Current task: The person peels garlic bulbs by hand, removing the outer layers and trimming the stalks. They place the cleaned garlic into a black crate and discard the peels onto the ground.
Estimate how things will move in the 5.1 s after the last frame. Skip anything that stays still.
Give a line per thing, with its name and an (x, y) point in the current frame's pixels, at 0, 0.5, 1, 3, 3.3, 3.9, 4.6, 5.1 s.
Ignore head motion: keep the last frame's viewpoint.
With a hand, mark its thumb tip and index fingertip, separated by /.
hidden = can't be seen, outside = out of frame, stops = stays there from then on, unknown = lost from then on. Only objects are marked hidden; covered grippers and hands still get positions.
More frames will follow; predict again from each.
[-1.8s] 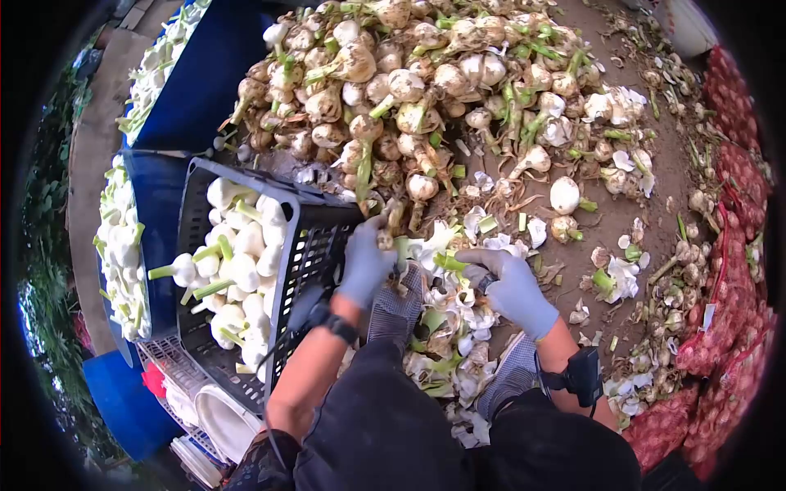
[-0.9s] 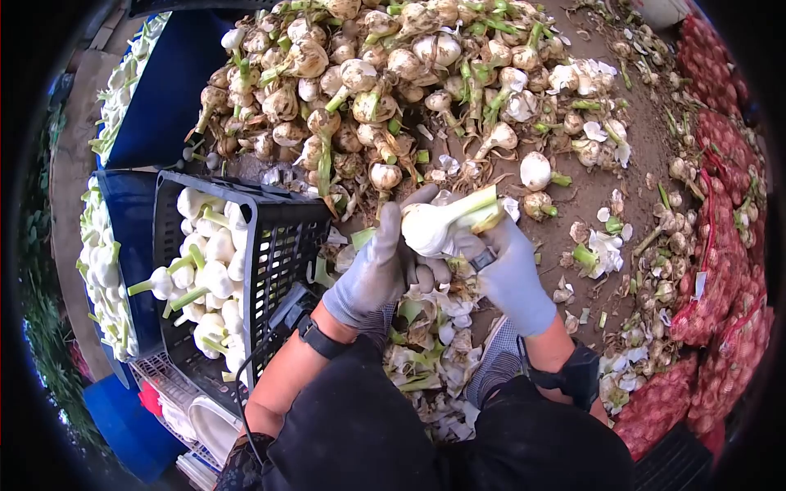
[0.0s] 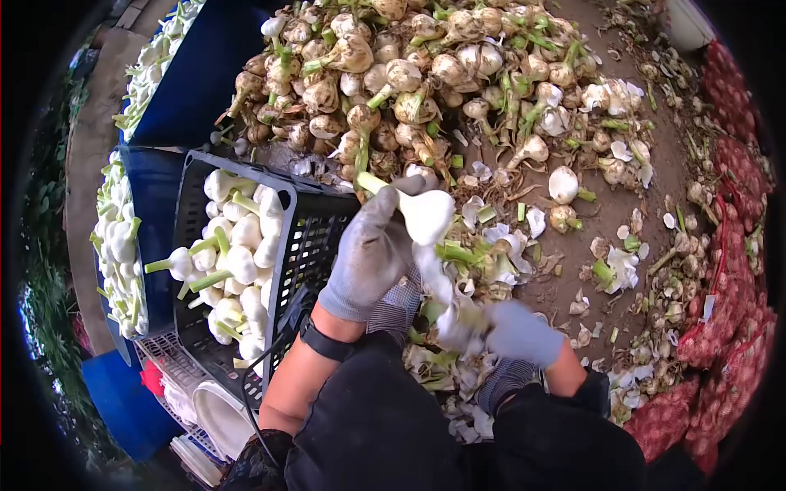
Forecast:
small brownish garlic bulb: (562, 218) (562, 219) (492, 241) (441, 207) (463, 204) (461, 203) (473, 225) (197, 38)
small dark-handled knife: hidden hidden (528, 254) hidden (492, 257) hidden hidden hidden
left hand: (380, 187)/(420, 180) (381, 229)/(379, 171) (499, 265)/(502, 214) (433, 200)/(447, 194) (437, 186)/(460, 198) (464, 211)/(464, 203) (477, 248)/(460, 246) (144, 124)/(185, 65)
right hand: (476, 347)/(476, 331) (578, 236)/(571, 222) (512, 233)/(500, 249) (512, 261)/(495, 249) (477, 234)/(487, 209) (487, 236)/(491, 220) (494, 253)/(494, 237) (510, 256)/(505, 236)

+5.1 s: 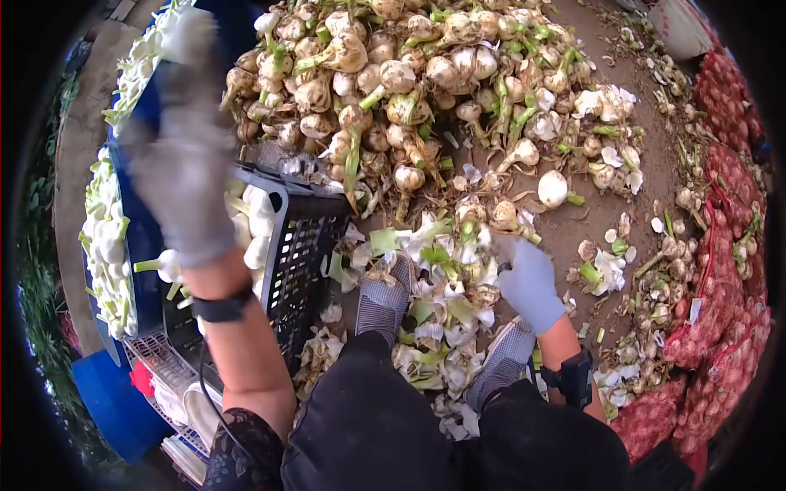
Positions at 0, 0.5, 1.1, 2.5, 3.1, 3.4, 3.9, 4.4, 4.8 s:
garlic bulb with green stalk: (504, 216) (454, 226) (460, 245) (420, 234) (215, 210) stops
garlic bulb with thick stalk: (472, 214) (472, 214) (472, 214) (472, 214) (486, 230) (477, 247) (462, 245) (464, 245) (457, 238)
small dark-handled knife: hidden (517, 238) (506, 272) hidden (518, 253) (523, 272) (505, 274) (510, 268) (500, 263)
left hand: (135, 124)/(178, 64) (466, 260)/(465, 206) (469, 275)/(473, 223) (398, 197)/(426, 198) (452, 240)/(461, 194) (493, 272)/(489, 211) (458, 235)/(473, 218) (476, 270)/(468, 209) (478, 258)/(472, 213)
right hand: (499, 259)/(495, 239) (498, 219)/(489, 196) (486, 251)/(471, 259) (453, 351)/(435, 340) (517, 243)/(510, 223) (502, 249)/(485, 240) (493, 251)/(488, 258) (491, 246)/(477, 263) (489, 254)/(480, 234)

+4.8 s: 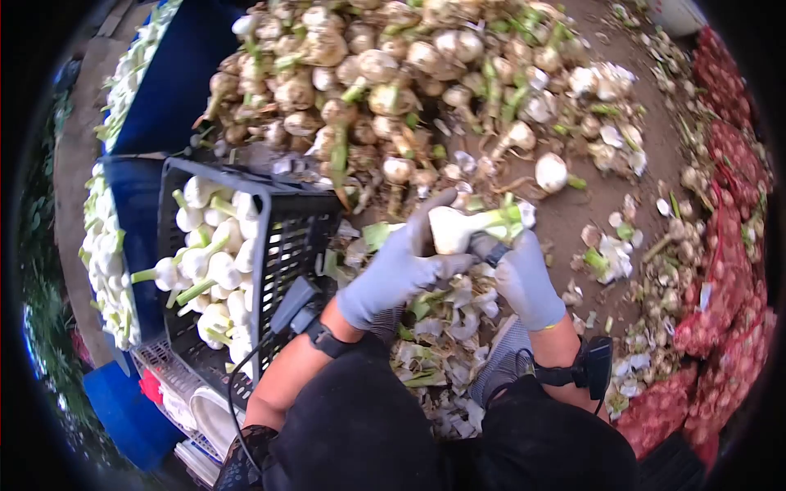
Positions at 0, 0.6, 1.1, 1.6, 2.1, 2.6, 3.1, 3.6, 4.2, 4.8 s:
garlic bulb with thick stalk: (448, 230) (403, 261) (395, 140) hidden hidden hidden hidden hidden hidden hidden
white garlic bulb with short stalk: (551, 172) (551, 172) (551, 172) (551, 172) (493, 214) (470, 231) (463, 228) (435, 268) (165, 257) hidden
garlic bulb with green stalk: hidden hidden hidden hidden hidden hidden hidden (463, 204) (463, 204) (458, 241)
small dark-handled knife: (495, 254) hidden hidden hidden (534, 231) (531, 256) (521, 268) (502, 254) (484, 241) (502, 240)
left hand: (468, 251)/(462, 203) (425, 224)/(446, 216) (376, 135)/(403, 134) outside (508, 236)/(510, 168) (488, 273)/(481, 187) (499, 262)/(497, 214) (444, 231)/(450, 241) (162, 249)/(130, 224) (460, 266)/(472, 209)
right hand: (483, 246)/(473, 225) (493, 254)/(490, 239) (444, 272)/(458, 222) (480, 279)/(467, 261) (529, 215)/(526, 190) (508, 223)/(491, 221) (500, 246)/(490, 229) (491, 270)/(486, 255) (483, 228)/(478, 199) (480, 229)/(472, 238)

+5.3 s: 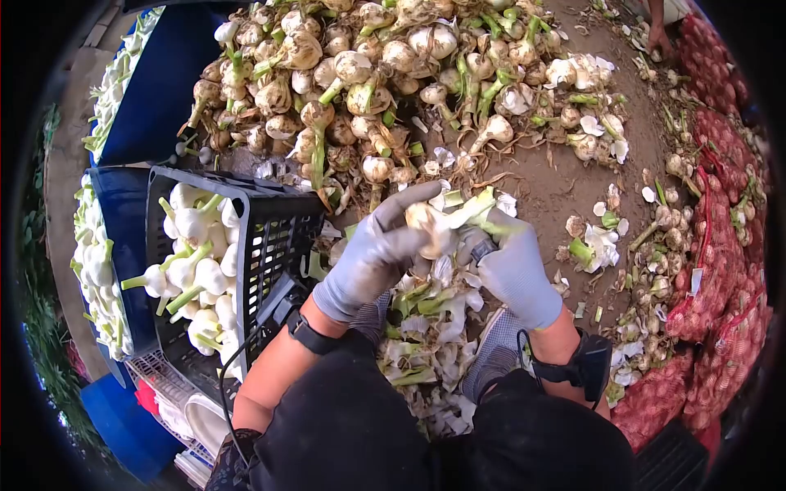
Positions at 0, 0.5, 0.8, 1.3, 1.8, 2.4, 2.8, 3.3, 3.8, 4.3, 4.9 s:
garlic bulb with green stalk: (429, 228) (422, 213) (413, 201) (370, 186) hidden hidden hidden hidden hidden hidden hidden
garlic bulb with dry stalk: (499, 129) (499, 129) (499, 129) (499, 129) (500, 124) (442, 188) (449, 219) (425, 216) (366, 263) (164, 237) (164, 237)
garlic bulb with pale stalk: hidden hidden hidden hidden hidden hidden hidden hidden (455, 169) (448, 175) (440, 227)
small dark-handled knife: (481, 250) (475, 241) (464, 255) hidden hidden hidden (497, 240) (469, 250) hidden hidden (491, 236)
left hand: (427, 237)/(436, 195) (428, 239)/(412, 190) (422, 214)/(416, 178) (365, 168)/(381, 145) outside (454, 215)/(440, 164) (459, 248)/(451, 189) (435, 227)/(431, 187) (355, 262)/(365, 243) (396, 218)/(383, 179) (430, 230)/(445, 206)
right hand: (467, 236)/(462, 242) (451, 231)/(441, 226) (437, 250)/(428, 236) (449, 316)/(448, 302) (490, 150)/(473, 138) (497, 198)/(484, 188) (472, 218)/(457, 232) (448, 231)/(445, 216) (439, 272)/(437, 251) (470, 193)/(452, 158) (467, 213)/(455, 225)

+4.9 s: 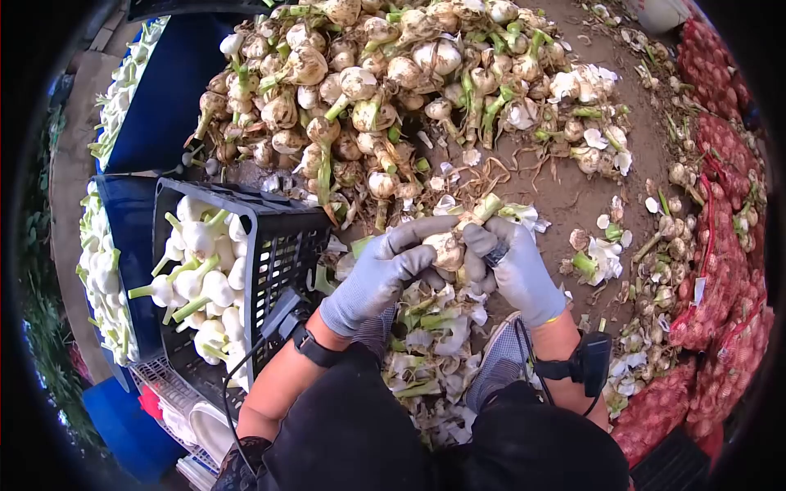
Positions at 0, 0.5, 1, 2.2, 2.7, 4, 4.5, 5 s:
garlic bulb with pale stalk: (445, 250) (438, 233) (433, 238) (402, 302) (377, 261) (334, 209) (343, 216) hidden
small dark-handled knife: (495, 254) (501, 264) hidden hidden hidden hidden (401, 242) hidden
left hand: (435, 250)/(450, 225) (427, 235)/(443, 204) (437, 268)/(431, 208) (383, 256)/(416, 234) (399, 261)/(399, 232) (318, 201)/(348, 199) (357, 221)/(350, 229) (243, 299)/(204, 262)
right hand: (471, 233)/(459, 244) (474, 235)/(462, 246) (469, 262)/(453, 264) (461, 272)/(458, 260) (421, 260)/(410, 221) (417, 210)/(408, 184) (398, 225)/(398, 213) (372, 204)/(366, 201)

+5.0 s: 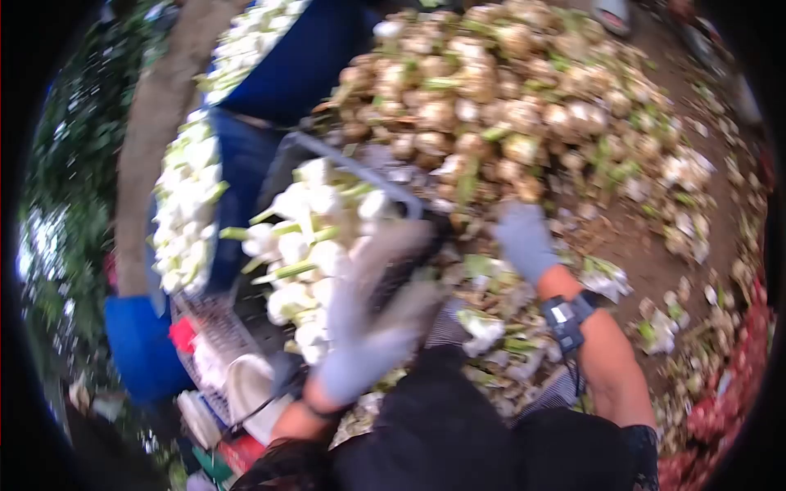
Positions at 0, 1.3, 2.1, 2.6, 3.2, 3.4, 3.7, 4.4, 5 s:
garlic bulb with brown stalk: hidden (551, 269) (563, 255) (554, 257) (542, 293) (544, 263) (545, 256) (562, 275) (544, 250)
small dark-handled knife: hidden (586, 294) (593, 298) (582, 293) (591, 286) (581, 288) (562, 293) (585, 277) (570, 302)
left hand: (423, 282)/(402, 237) (547, 297)/(559, 258) (562, 273)/(562, 227) (561, 265)/(555, 239) (547, 276)/(553, 270) (540, 253)/(549, 243) (560, 276)/(565, 260) (553, 274)/(568, 255) (514, 246)/(521, 233)
right hand: (504, 228)/(499, 223) (574, 272)/(565, 279) (580, 274)/(579, 268) (571, 275)/(571, 244) (584, 288)/(584, 276) (547, 316)/(554, 289) (565, 281)/(569, 264) (582, 263)/(584, 250) (573, 277)/(572, 255)

